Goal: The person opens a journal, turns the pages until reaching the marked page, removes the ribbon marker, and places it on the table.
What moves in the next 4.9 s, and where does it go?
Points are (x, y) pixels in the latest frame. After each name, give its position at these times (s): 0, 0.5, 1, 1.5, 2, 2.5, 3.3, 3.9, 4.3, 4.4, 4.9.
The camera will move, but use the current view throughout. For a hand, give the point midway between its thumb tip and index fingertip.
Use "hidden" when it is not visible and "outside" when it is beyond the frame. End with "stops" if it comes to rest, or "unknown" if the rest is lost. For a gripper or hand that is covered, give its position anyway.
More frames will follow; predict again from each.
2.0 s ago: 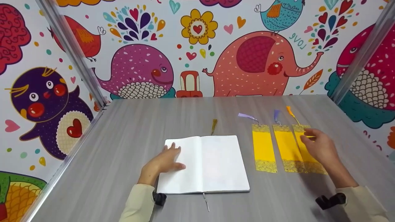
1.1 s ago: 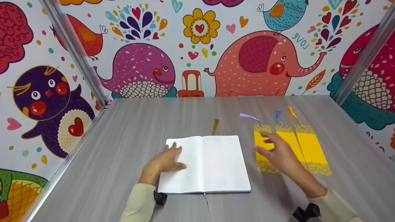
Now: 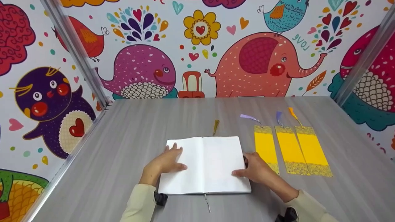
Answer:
right hand: (236, 168) (238, 166) (239, 160) (240, 162) (237, 158) (231, 151) (200, 168) (190, 182) (191, 188) (191, 188) (198, 170)

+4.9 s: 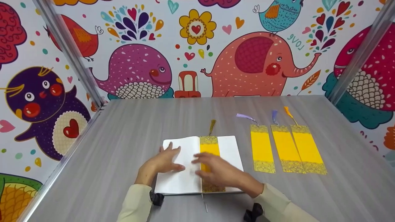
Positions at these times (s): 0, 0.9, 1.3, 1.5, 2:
yellow bookmark with olive tassel: (210, 154) (211, 164) stops
right hand: (194, 170) (211, 157) (212, 158) (212, 159) (214, 156)

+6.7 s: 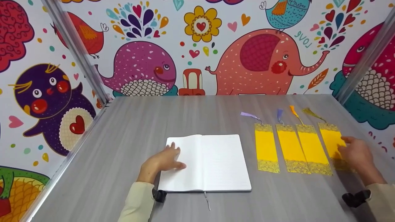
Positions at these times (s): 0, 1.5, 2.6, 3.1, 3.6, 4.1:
green journal with white pages: (204, 163) (203, 163) (204, 161) (214, 162) (225, 160) hidden
left hand: (182, 160) (175, 152) (173, 139) (191, 130) (217, 147) unknown
right hand: (339, 145) (254, 155) (243, 168) (244, 162) (248, 154) unknown

